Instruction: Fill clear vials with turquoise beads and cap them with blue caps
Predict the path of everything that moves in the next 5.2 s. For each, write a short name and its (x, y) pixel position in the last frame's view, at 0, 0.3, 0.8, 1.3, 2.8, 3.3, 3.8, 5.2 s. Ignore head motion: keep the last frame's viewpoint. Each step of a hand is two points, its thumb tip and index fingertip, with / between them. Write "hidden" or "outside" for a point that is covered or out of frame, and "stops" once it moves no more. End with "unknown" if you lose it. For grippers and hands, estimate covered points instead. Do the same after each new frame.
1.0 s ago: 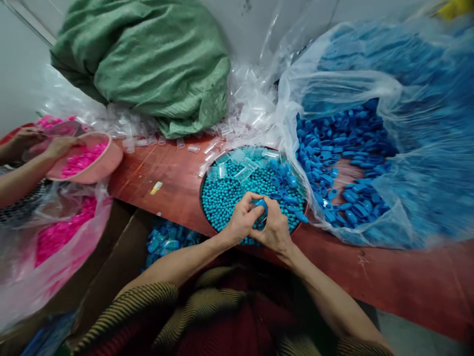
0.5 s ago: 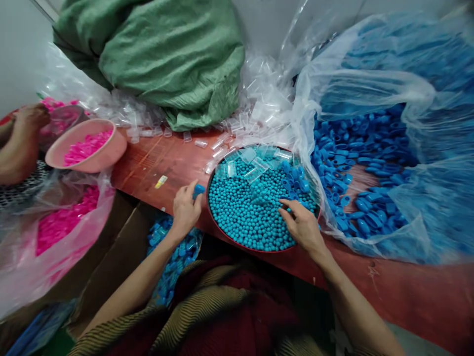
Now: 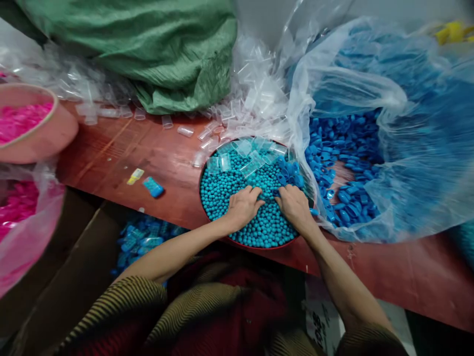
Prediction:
bead vial with blue cap: hidden (259, 191) (262, 189) (248, 199) (260, 197) (258, 203) hidden (169, 169)
left hand: (263, 202)/(261, 195) (260, 197)/(259, 192) (259, 194)/(259, 193) (270, 199)/(272, 185) (266, 204)/(267, 191) (263, 205)/(264, 200) (193, 179)/(193, 171) (263, 194)/(265, 188)
right hand: (277, 197)/(280, 197) (270, 192)/(268, 181) (273, 192)/(269, 184) (273, 196)/(271, 192) (249, 218)/(262, 185) (242, 219)/(261, 190) (294, 192)/(290, 188) (267, 190)/(261, 186)

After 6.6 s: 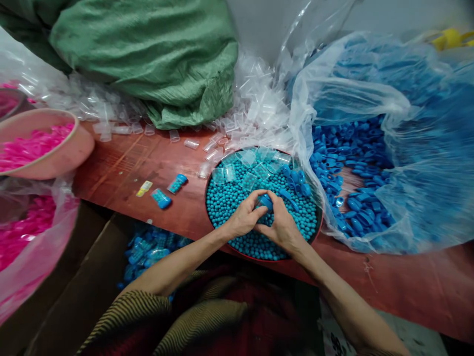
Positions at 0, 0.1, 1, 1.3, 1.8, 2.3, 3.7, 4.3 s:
bead vial with blue cap: (265, 204) (265, 206) (196, 194) (176, 191) stops
left hand: (267, 209)/(270, 194) (268, 209)/(270, 198) (201, 193)/(199, 181) (261, 196)/(261, 186) (268, 202)/(269, 197) (264, 199)/(264, 198) (268, 206)/(269, 196) (266, 207)/(269, 191)
right hand: (251, 222)/(264, 192) (252, 221)/(265, 192) (286, 197)/(282, 191) (279, 188)/(277, 178) (275, 206)/(275, 206) (282, 194)/(281, 194) (272, 200)/(270, 198) (255, 218)/(264, 191)

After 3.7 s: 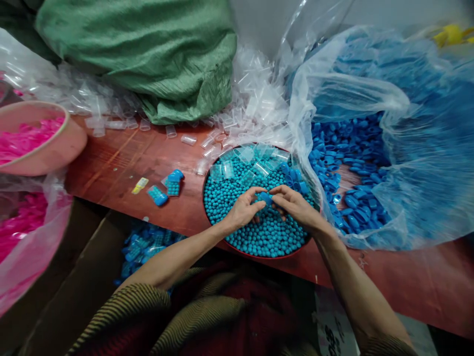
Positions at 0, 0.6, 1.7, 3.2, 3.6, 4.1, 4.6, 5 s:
bead vial with blue cap: (264, 199) (262, 199) (190, 188) (184, 192) stops
bead vial with blue cap: hidden hidden hidden hidden (253, 194) (258, 192) (264, 195) (265, 197)
left hand: (266, 204)/(267, 193) (264, 205)/(267, 188) (192, 187)/(191, 174) (260, 196)/(260, 192) (259, 195)/(254, 188) (263, 196)/(260, 193) (266, 202)/(268, 189) (266, 203)/(269, 191)
right hand: (271, 198)/(268, 196) (253, 216)/(262, 188) (260, 194)/(260, 183) (280, 193)/(279, 180) (279, 202)/(272, 200) (281, 195)/(277, 190) (275, 198)/(272, 196) (279, 195)/(279, 196)

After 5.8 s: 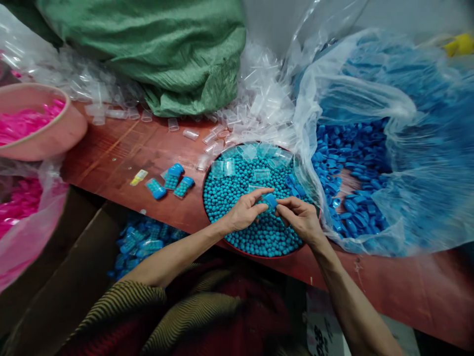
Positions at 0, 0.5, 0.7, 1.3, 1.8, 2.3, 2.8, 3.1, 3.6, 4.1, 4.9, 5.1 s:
bead vial with blue cap: (267, 201) (262, 203) (262, 201) (265, 204) (261, 206) (176, 183) (161, 193) stops
left hand: (269, 206)/(274, 190) (264, 207)/(268, 197) (263, 205)/(268, 191) (270, 211)/(271, 200) (266, 207)/(267, 203) (183, 183)/(179, 169) (248, 201)/(252, 196) (250, 202)/(254, 199) (277, 177)/(288, 176) (302, 165)/(303, 168) (257, 196)/(258, 193) (253, 197)/(254, 192)
right hand: (278, 205)/(274, 205) (270, 215)/(267, 206) (277, 204)/(277, 182) (249, 221)/(266, 190) (247, 222)/(261, 192) (273, 201)/(273, 190) (257, 199)/(253, 192) (304, 179)/(306, 171) (311, 176)/(311, 183) (315, 177)/(310, 179) (296, 173)/(294, 169) (290, 177)/(292, 171)

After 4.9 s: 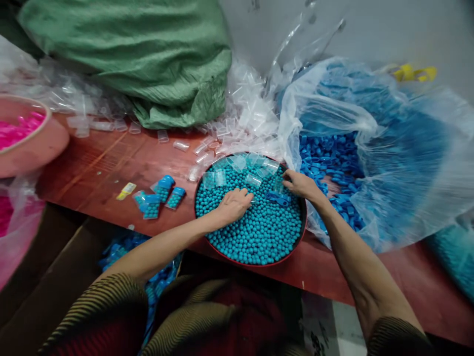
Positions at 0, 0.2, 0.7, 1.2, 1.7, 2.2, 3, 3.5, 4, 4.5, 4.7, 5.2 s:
bunch of clear vials: hidden hidden (242, 203) (248, 211) (241, 212) (238, 206) (228, 207) (240, 201) (247, 209) (246, 210) (242, 214) (237, 215)
left hand: (248, 206)/(248, 202) (244, 206)/(245, 201) (243, 207)/(244, 205) (259, 226)/(250, 204) (244, 227)/(243, 213) (243, 220)/(242, 208) (229, 228)/(229, 215) (239, 218)/(238, 201) (246, 226)/(245, 203) (245, 228)/(245, 203) (245, 230)/(246, 203) (240, 229)/(240, 204)
right hand: (283, 182)/(281, 178) (277, 185)/(280, 179) (265, 196)/(263, 192) (251, 219)/(252, 221) (268, 195)/(269, 195) (254, 189)/(250, 183) (219, 185)/(217, 168) (243, 209)/(240, 189) (255, 197)/(253, 199) (254, 205)/(246, 206) (220, 184)/(218, 175) (218, 185)/(219, 179)

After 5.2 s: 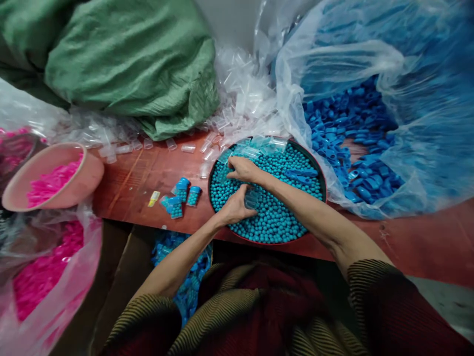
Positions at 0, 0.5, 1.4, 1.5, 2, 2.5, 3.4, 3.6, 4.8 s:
bunch of clear vials: (251, 200) (250, 196) (255, 192) (245, 187) (234, 184) (240, 182) (252, 180) stops
left hand: (256, 212)/(253, 189) (254, 212)/(250, 191) (254, 200)/(252, 185) (247, 199)/(243, 178) (229, 195)/(230, 180) (233, 194)/(236, 180) (261, 191)/(256, 170) (263, 193)/(257, 170) (259, 195)/(249, 170)
right hand: (228, 176)/(228, 170) (259, 180)/(255, 176) (263, 192)/(256, 188) (259, 221)/(253, 214) (256, 193)/(253, 184) (262, 162)/(260, 162) (259, 163)/(253, 168) (268, 164)/(262, 169) (292, 175)/(293, 172)

